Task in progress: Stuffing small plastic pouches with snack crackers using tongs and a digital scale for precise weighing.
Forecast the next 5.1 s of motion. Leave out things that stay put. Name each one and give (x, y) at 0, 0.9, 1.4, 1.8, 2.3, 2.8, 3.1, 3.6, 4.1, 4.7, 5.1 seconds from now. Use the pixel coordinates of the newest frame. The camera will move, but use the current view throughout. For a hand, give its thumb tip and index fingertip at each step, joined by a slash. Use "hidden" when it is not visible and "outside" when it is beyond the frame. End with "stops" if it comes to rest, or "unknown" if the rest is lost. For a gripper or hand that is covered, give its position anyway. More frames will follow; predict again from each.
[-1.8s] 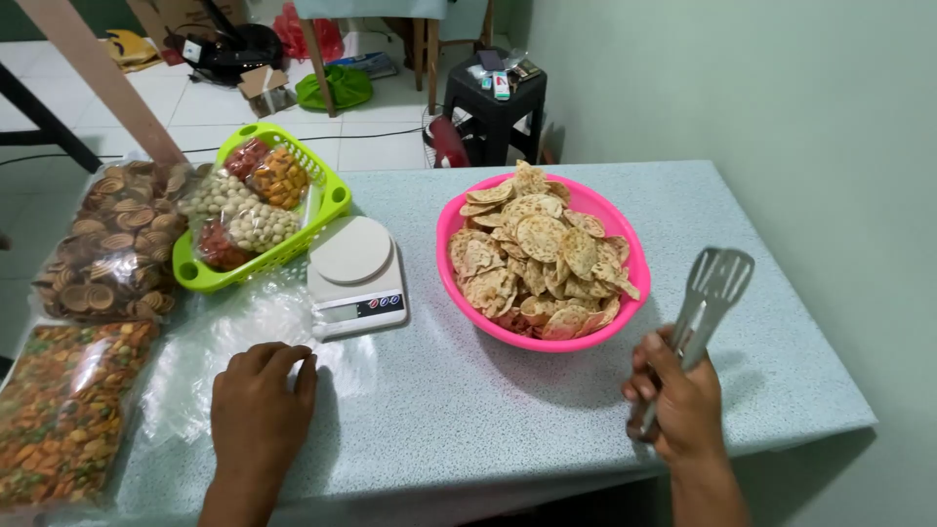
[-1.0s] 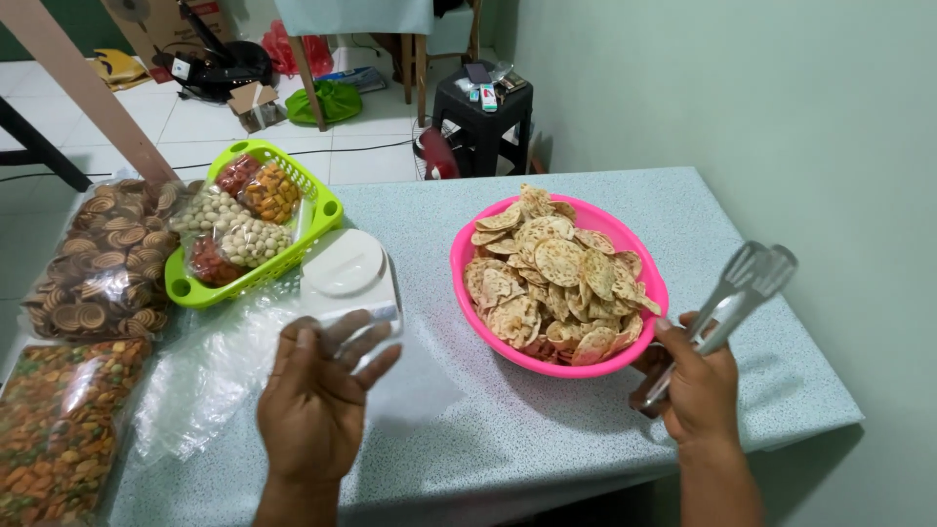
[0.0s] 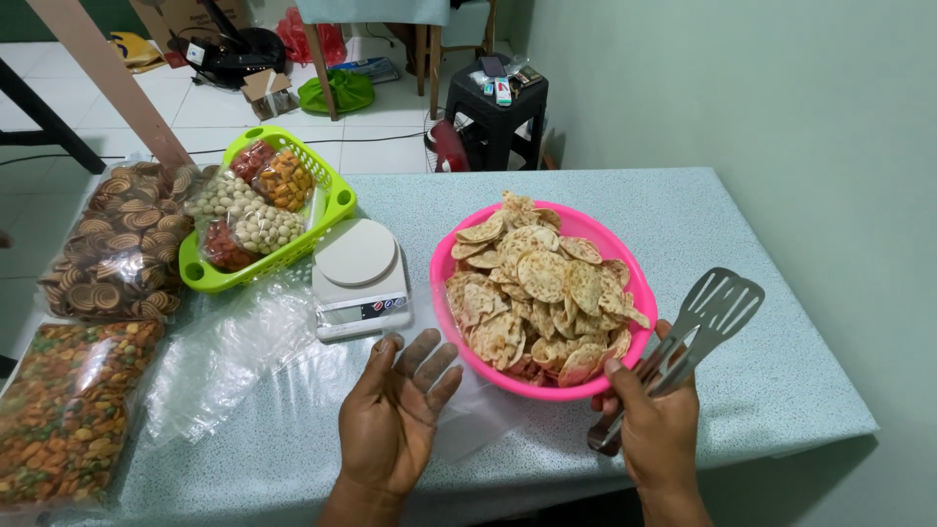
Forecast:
metal tongs: (674, 356) (624, 415) (629, 425) (613, 430) (596, 433) (603, 437) (595, 433) (605, 445) (604, 440) (603, 445) (597, 446)
single clear plastic pouch: (461, 388) (487, 420) (497, 429) (487, 428) (483, 425) (493, 430) (480, 442) (485, 451) stops
left hand: (387, 346)/(398, 345) (377, 374)/(415, 365) (517, 443)/(496, 433) (512, 441)/(497, 435) (538, 497)/(513, 470) (504, 468)/(506, 450) (505, 464)/(500, 443) (406, 343)/(375, 303) (404, 335)/(377, 304) (337, 365)/(315, 344) (468, 455)/(461, 413)
right hand: (612, 367)/(656, 324) (540, 430)/(571, 429) (552, 440)/(581, 435) (546, 446)/(573, 440) (533, 457)/(551, 447) (544, 463)/(556, 461) (544, 466)/(561, 454) (551, 470)/(567, 458) (550, 468)/(567, 456) (549, 472)/(562, 466) (548, 473)/(561, 462)

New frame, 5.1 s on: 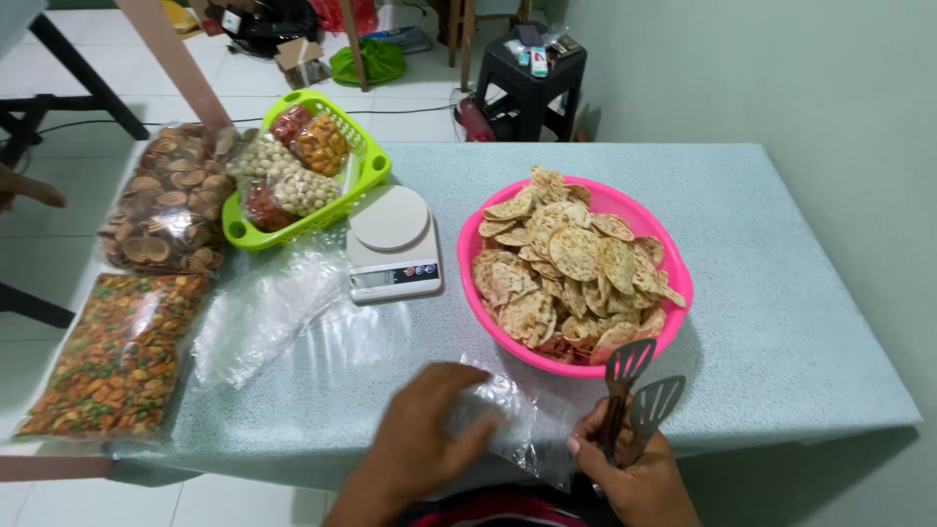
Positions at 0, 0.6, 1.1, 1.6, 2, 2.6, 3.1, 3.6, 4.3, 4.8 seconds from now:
metal tongs: (624, 420) (623, 417) (626, 415) (634, 417) (633, 418) (641, 416) (627, 413) (627, 404) (628, 408) (559, 431)
single clear plastic pouch: (515, 417) (505, 412) (499, 410) (519, 424) (519, 424) (523, 425) (512, 422) (507, 408) (504, 397) (506, 392)
stack of clear plastic pouches: (268, 307) (268, 307) (268, 307) (268, 307) (283, 290) (267, 345) (283, 344) stops
left hand: (496, 419)/(490, 379) (580, 471)/(579, 429) (543, 450)/(567, 436) (286, 310)/(234, 259) (290, 306)/(260, 263) (267, 324)/(196, 275) (454, 398)/(446, 360) (566, 449)/(564, 411) (526, 433)/(543, 409) (570, 447)/(553, 431)
right hand: (573, 443)/(586, 434) (577, 444)/(585, 437) (575, 442)/(590, 437) (581, 444)/(600, 425) (577, 443)/(588, 446) (585, 443)/(594, 443) (572, 442)/(589, 427) (568, 436)/(579, 428) (574, 438)/(583, 440) (577, 478)/(564, 418)

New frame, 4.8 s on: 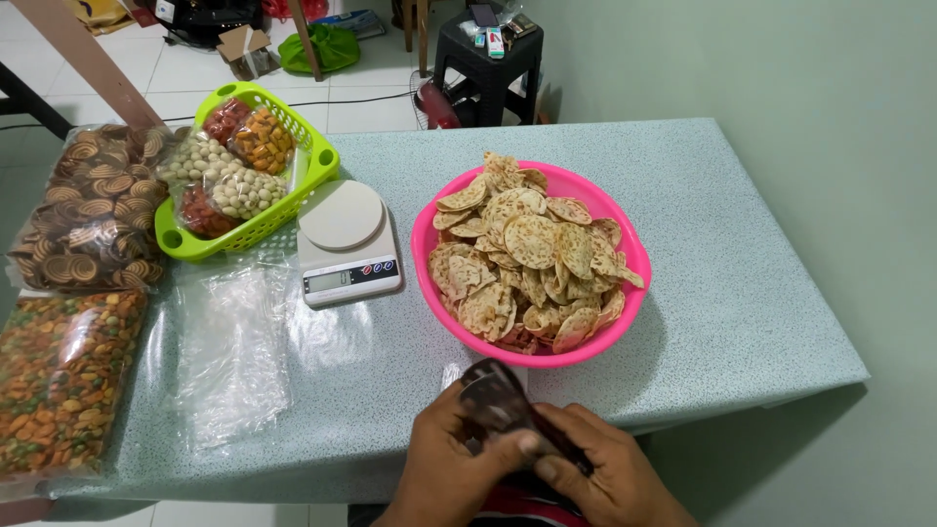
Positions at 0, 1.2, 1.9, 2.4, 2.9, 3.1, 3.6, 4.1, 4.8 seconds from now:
metal tongs: (524, 420) (783, 403) (775, 412) (694, 441) (682, 435) (679, 434) (772, 393) (706, 350) (707, 355)
pink bowl of crackers: (531, 261) (530, 262) (556, 241) stops
single clear plastic pouch: (468, 385) (453, 392) (475, 376) (473, 371) (477, 369) (474, 371) (482, 365) (486, 360) (492, 358)
left hand: (533, 436)/(516, 422) (438, 303)/(447, 328) (487, 383)/(507, 369) (521, 399)/(521, 379) (508, 397)/(521, 380) (504, 398)/(519, 377) (501, 380)/(518, 358) (502, 369)/(516, 344) (502, 365)/(515, 344)
right hand: (543, 466)/(529, 406) (718, 402)/(705, 348) (687, 395)/(686, 377) (588, 418)/(611, 390) (583, 407)/(602, 390) (583, 406)/(601, 391) (653, 343)/(689, 306) (629, 304)/(661, 272) (629, 308)/(671, 278)

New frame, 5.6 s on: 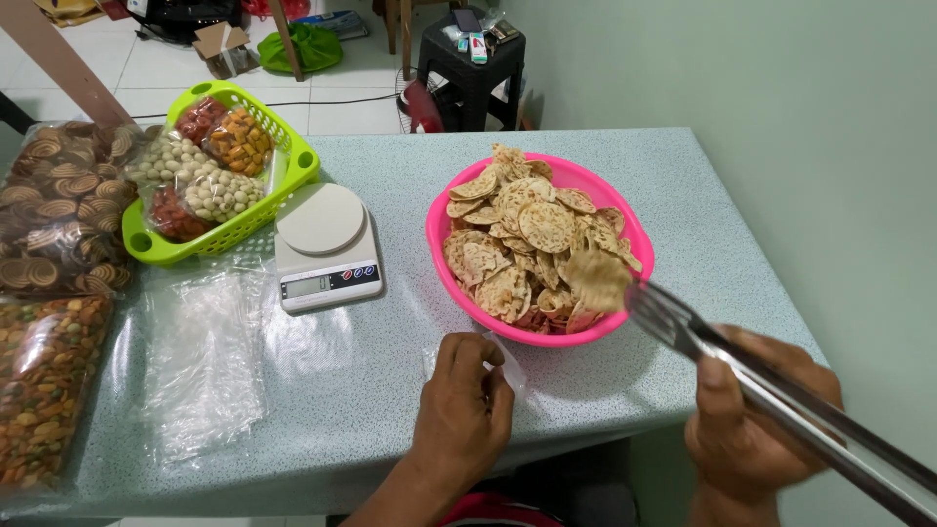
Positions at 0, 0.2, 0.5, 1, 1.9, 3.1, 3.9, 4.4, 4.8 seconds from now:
metal tongs: (783, 403) (761, 454) (687, 456) (676, 454) (645, 368) (750, 392) (678, 374) (659, 381) (666, 409)
single clear plastic pouch: (476, 369) (479, 372) (475, 372) (453, 381) (454, 386) (454, 394) (443, 394) stops
round snack cracker: (597, 280) (559, 349) (533, 367) (510, 371) hidden hidden hidden hidden hidden
round snack cracker: (546, 227) (546, 227) (546, 227) (546, 227) (546, 227) (532, 365) (513, 396) (493, 384) (472, 382)
left hand: (497, 374)/(498, 362) (505, 378)/(502, 362) (507, 379)/(501, 365) (508, 388)/(507, 377) (482, 381)/(479, 371) (486, 389)/(486, 380) (500, 405)/(498, 392) (504, 412)/(503, 411) (468, 391)/(464, 393)
right hand: (714, 355)/(727, 338) (673, 417)/(700, 390) (611, 417)/(642, 398) (567, 410)/(589, 384) (562, 318)/(598, 280) (645, 369)/(667, 358) (583, 372)/(596, 366) (575, 371)/(588, 365) (571, 393)/(589, 375)

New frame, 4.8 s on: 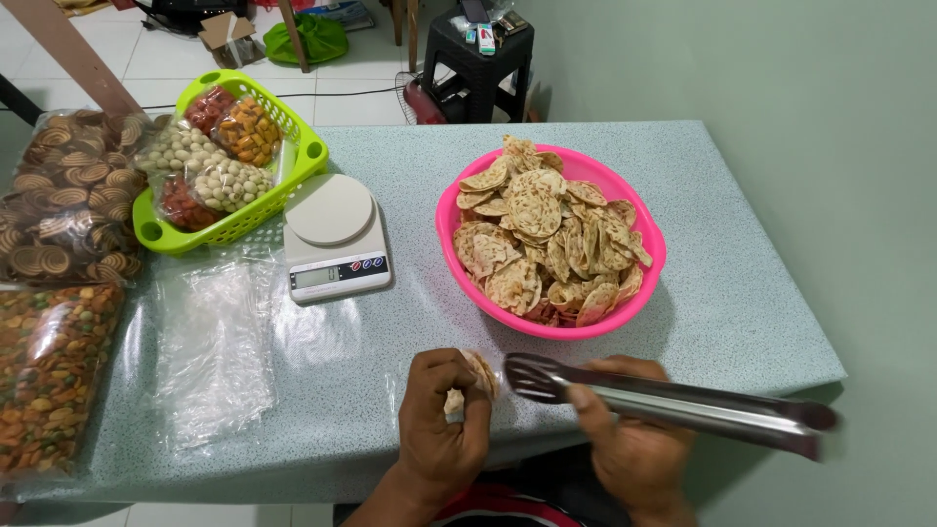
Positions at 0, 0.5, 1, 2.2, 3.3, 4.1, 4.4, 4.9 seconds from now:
metal tongs: (674, 404) (713, 466) (641, 488) (749, 447) (711, 320) (764, 269) (696, 291) (726, 293)
single clear plastic pouch: (451, 386) (456, 389) (469, 398) (517, 405) (519, 361) (497, 344) (487, 330) (467, 331)
left hand: (474, 383)/(470, 385) (479, 382)/(478, 384) (486, 385)/(489, 381) (463, 403)/(482, 351) (470, 374)/(471, 349) (446, 368)/(449, 341) (440, 365)/(444, 341) (434, 361)/(437, 339)
right hand: (578, 387)/(596, 369) (592, 457)/(608, 410) (568, 513)/(562, 470) (631, 483)/(621, 424) (642, 355)/(652, 352) (674, 258)/(670, 265) (589, 330)/(602, 278) (599, 298)/(653, 246)

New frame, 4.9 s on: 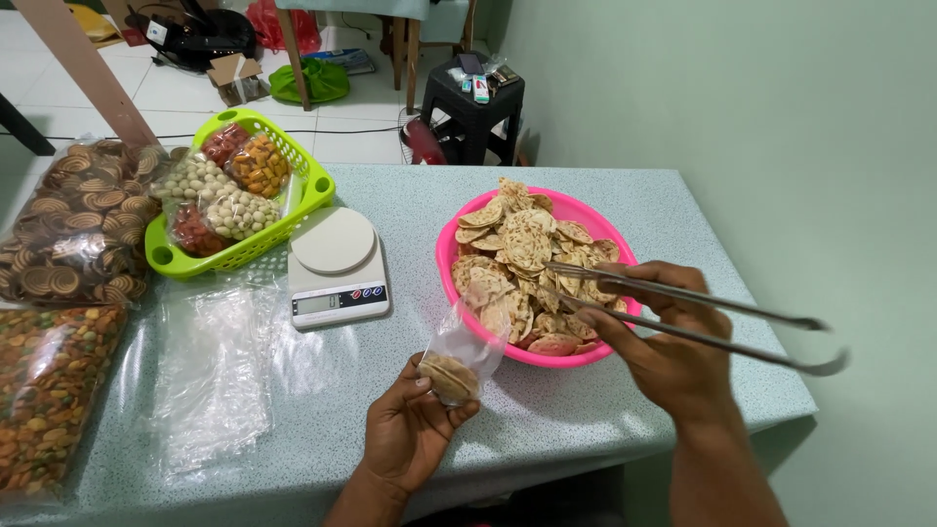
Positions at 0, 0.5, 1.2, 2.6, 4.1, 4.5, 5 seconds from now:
metal tongs: (695, 318) (612, 321) (730, 294) (615, 279) (605, 379) (736, 268) (652, 174)
single clear plastic pouch: (461, 356) (465, 353) (474, 348) (492, 368) (488, 366) (496, 379) (497, 384)
round snack cracker: (527, 249) (527, 249) (553, 244) (484, 376) hidden hidden hidden
left hand: (429, 384)/(432, 363) (429, 383)/(428, 362) (436, 382)/(435, 361) (459, 389)/(463, 363) (452, 377)/(470, 357) stops
right hand: (585, 322)/(631, 275) (534, 304)/(567, 268) (628, 279)/(675, 257) (535, 320)/(544, 327) (567, 377)/(532, 391) (636, 269)/(683, 232) (603, 169)/(617, 188)

